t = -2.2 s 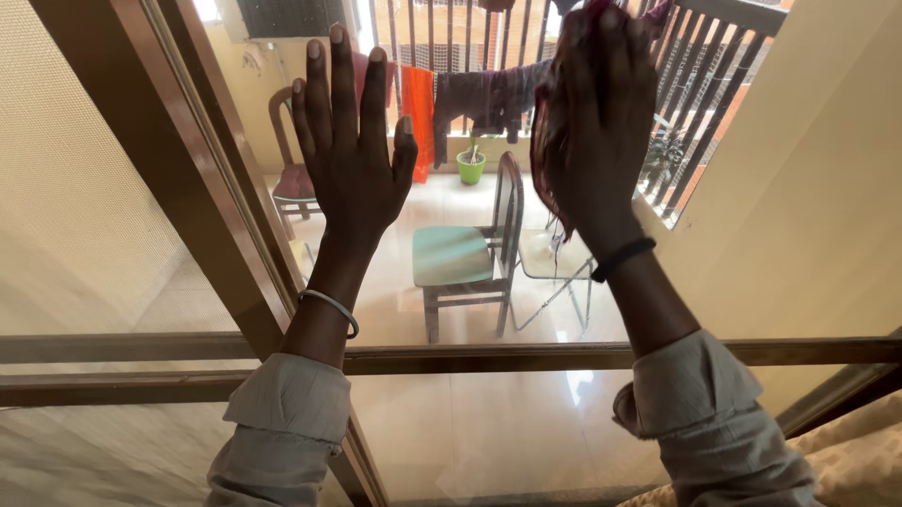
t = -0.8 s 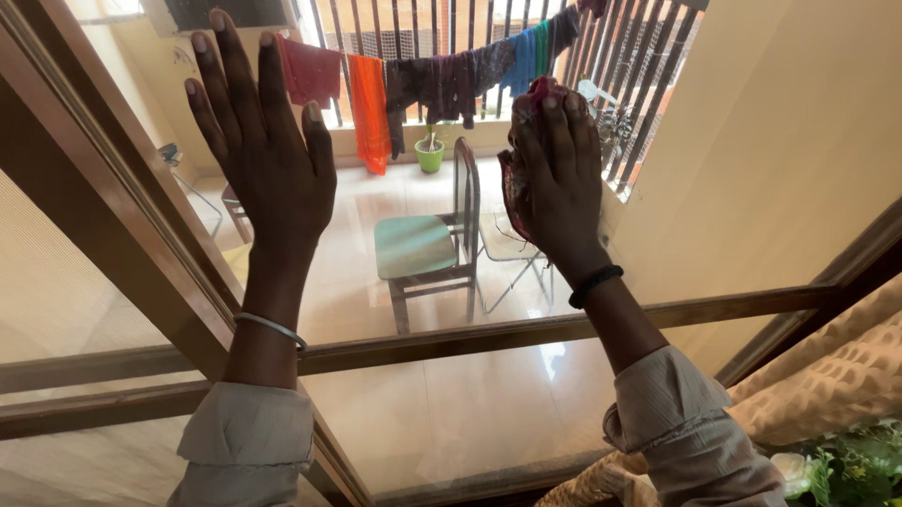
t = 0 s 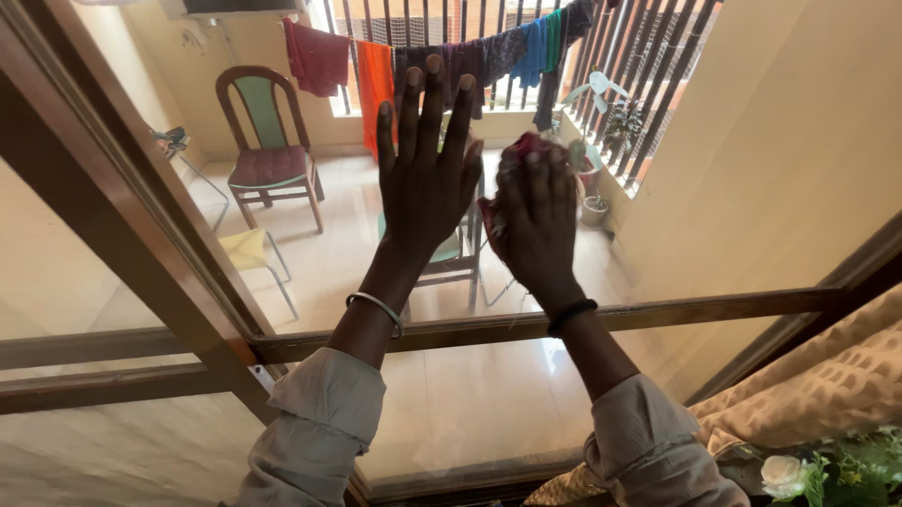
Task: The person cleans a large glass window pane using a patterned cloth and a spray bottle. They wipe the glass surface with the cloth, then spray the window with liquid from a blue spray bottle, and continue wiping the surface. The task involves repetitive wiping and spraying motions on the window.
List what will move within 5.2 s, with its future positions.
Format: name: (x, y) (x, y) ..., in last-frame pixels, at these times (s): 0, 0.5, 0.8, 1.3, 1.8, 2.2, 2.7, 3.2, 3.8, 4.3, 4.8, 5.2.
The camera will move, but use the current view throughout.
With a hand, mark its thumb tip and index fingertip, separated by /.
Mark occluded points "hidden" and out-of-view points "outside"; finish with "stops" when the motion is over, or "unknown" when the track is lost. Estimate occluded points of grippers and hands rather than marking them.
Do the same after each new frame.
maroon patterned cloth: (527, 194) (524, 233) (496, 267) (492, 278) (519, 285) (510, 298) (536, 283) (555, 267) (570, 236) (607, 213) (619, 216) (578, 226)
left hand: (475, 137)/(462, 78) (468, 143)/(450, 86) (471, 190)/(461, 138) (465, 229)/(459, 186) (461, 245)/(464, 205) (459, 264)/(463, 221) (465, 253)/(465, 217) (507, 222)/(509, 181) (508, 210)/(511, 167) (506, 210)/(512, 169) (506, 212)/(509, 171) (521, 209)/(514, 161)
right hand: (484, 203)/(506, 165) (489, 236)/(503, 207) (458, 279)/(467, 254) (464, 293)/(470, 263) (489, 290)/(497, 267) (483, 308)/(484, 289) (505, 287)/(511, 264) (517, 271)/(538, 246) (539, 242)/(549, 217) (584, 196)/(608, 163) (601, 202)/(629, 163) (541, 228)/(552, 199)

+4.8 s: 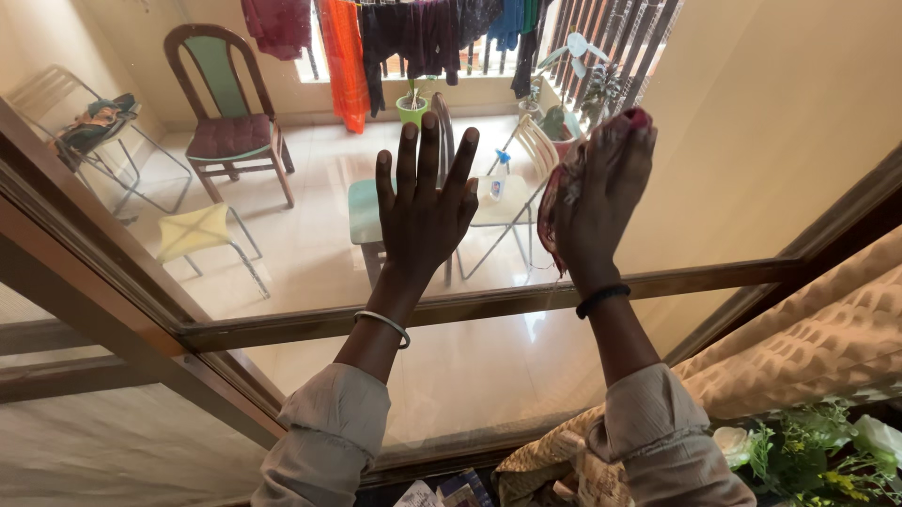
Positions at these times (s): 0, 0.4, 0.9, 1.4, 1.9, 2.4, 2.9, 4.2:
maroon patterned cloth: (589, 186) (546, 196) (569, 138) (604, 135) (639, 140) (628, 169) (650, 122) (647, 46)
left hand: (469, 179)/(471, 133) (485, 176)/(476, 122) (484, 175)/(485, 126) (502, 167)/(507, 109) (522, 151)/(534, 88) (546, 141)/(566, 78) (563, 136)/(583, 68) (544, 126)/(580, 64)
right hand: (572, 171)/(601, 129) (508, 198)/(519, 166) (529, 132)/(568, 84) (580, 111)/(605, 66) (625, 110)/(655, 66) (606, 149)/(630, 108) (620, 112)/(644, 60) (609, 40)/outside

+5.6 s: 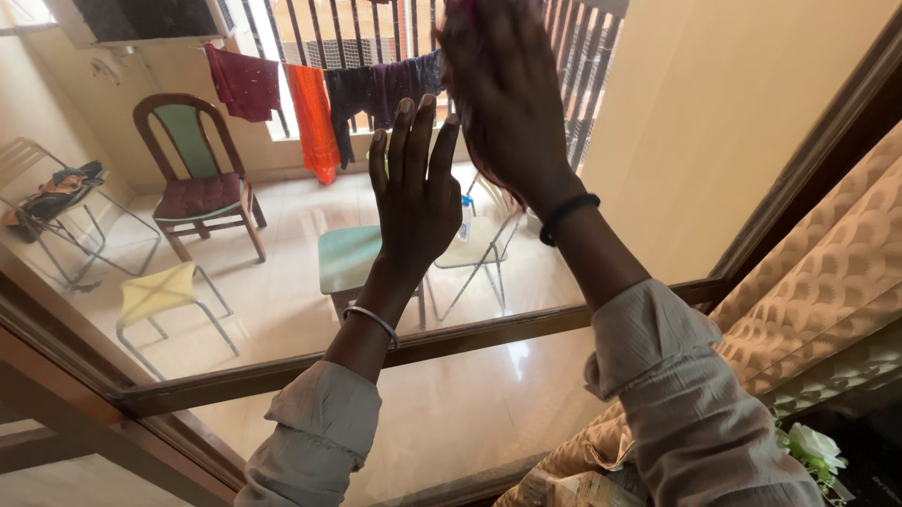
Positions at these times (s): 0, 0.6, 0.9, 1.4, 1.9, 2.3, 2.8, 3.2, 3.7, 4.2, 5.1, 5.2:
maroon patterned cloth: (500, 92) (491, 80) (494, 120) (471, 117) (429, 116) (485, 193) (490, 192) (481, 128) (472, 137) (476, 137) (388, 126) (382, 129)
left hand: (435, 175)/(451, 116) (422, 164)/(412, 107) (415, 153)/(397, 93) (405, 125)/(380, 56) (364, 114)/(347, 49) (370, 122)/(361, 55) (418, 123)/(411, 62) (405, 120)/(417, 55) (487, 159)/(475, 86) (508, 153)/(491, 78) (393, 115)/(395, 52) (394, 121)/(390, 57)
right hand: (466, 86)/(452, 37) (445, 37)/(449, 4) (451, 101)/(442, 52) (429, 112)/(409, 69) (398, 119)/(385, 68) (449, 191)/(450, 150) (455, 190)/(450, 154) (449, 108)/(459, 54) (438, 137)/(471, 77) (463, 137)/(509, 86) (449, 118)/(449, 58) (445, 119)/(446, 59)

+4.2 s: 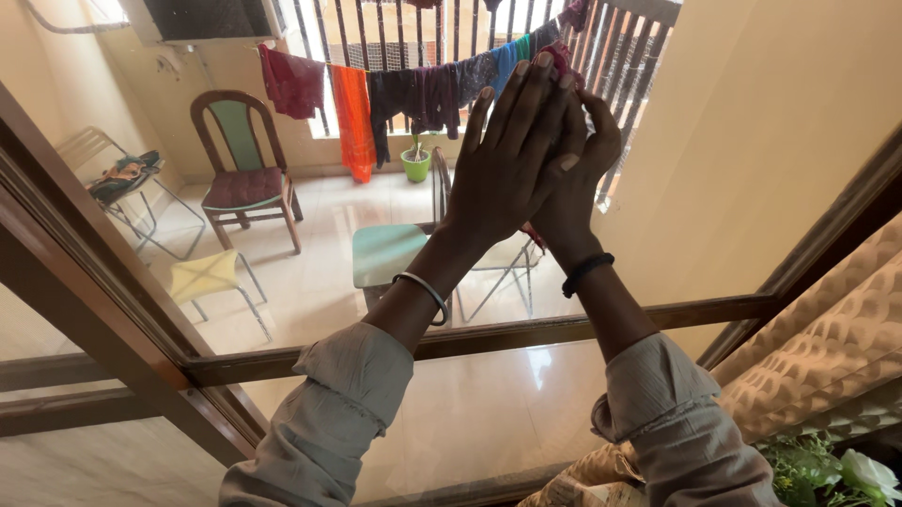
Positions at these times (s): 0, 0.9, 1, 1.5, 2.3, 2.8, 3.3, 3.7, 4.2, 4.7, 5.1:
maroon patterned cloth: (538, 138) (457, 124) (451, 127) (435, 118) (390, 127) (392, 98) (410, 114) (388, 135) (381, 73) (399, 67) (376, 131)
left hand: (572, 154)/(562, 82) (461, 114)/(473, 55) (462, 120)/(468, 60) (461, 94)/(467, 40) (413, 106)/(410, 49) (419, 77)/(418, 20) (433, 94)/(439, 35) (406, 119)/(402, 55) (403, 44)/outside (419, 38)/outside (406, 113)/(397, 56)
right hand: (523, 138)/(572, 91) (513, 119)/(518, 62) (509, 120)/(514, 63) (505, 126)/(517, 66) (485, 135)/(500, 75) (482, 138)/(498, 77) (476, 130)/(490, 70) (477, 131)/(490, 70) (479, 131)/(493, 70) stops

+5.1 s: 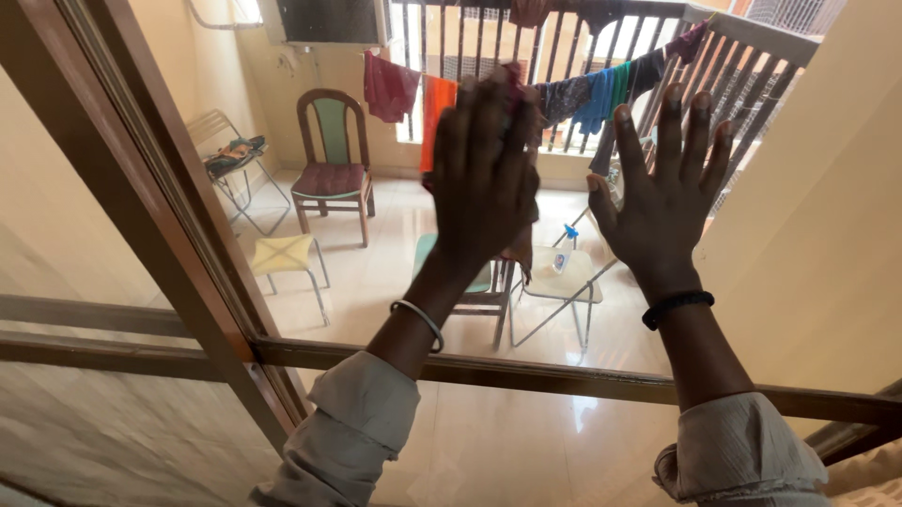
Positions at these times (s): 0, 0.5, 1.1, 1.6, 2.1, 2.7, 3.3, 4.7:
maroon patterned cloth: (490, 162) (443, 140) (457, 173) (446, 167) (439, 196) (428, 190) (428, 178) (456, 95)
left hand: (521, 147)/(528, 94) (467, 126)/(469, 74) (485, 163)/(484, 114) (476, 156)/(476, 109) (466, 182)/(475, 140) (450, 175)/(456, 133) (457, 166)/(458, 120) (485, 75)/(492, 7)
right hand: (594, 175)/(621, 107) (595, 177)/(622, 108) (599, 178)/(631, 110) (602, 176)/(633, 109) (606, 179)/(632, 108) (599, 170)/(643, 111) (597, 173)/(638, 117) (602, 180)/(640, 118)

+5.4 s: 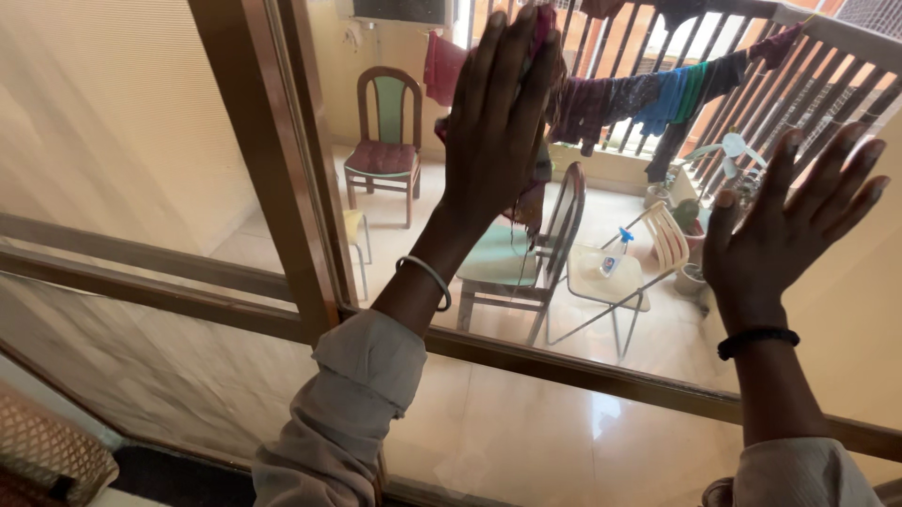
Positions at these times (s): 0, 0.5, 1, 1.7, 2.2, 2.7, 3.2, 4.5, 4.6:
maroon patterned cloth: (507, 115) (477, 178) (432, 162) (452, 192) (459, 255) (508, 310) (548, 358) outside outside
left hand: (527, 98)/(549, 41) (502, 155)/(513, 113) (445, 134)/(448, 90) (471, 174)/(480, 132) (472, 241)/(483, 203) (531, 328)/(537, 289) (561, 370)/(577, 322) outside outside
right hand: (729, 192)/(785, 134) (738, 193)/(801, 141) (739, 196)/(797, 144) (732, 197)/(789, 155) (522, 329)/(539, 284) (520, 361)/(542, 319) (559, 407)/(594, 346) outside outside

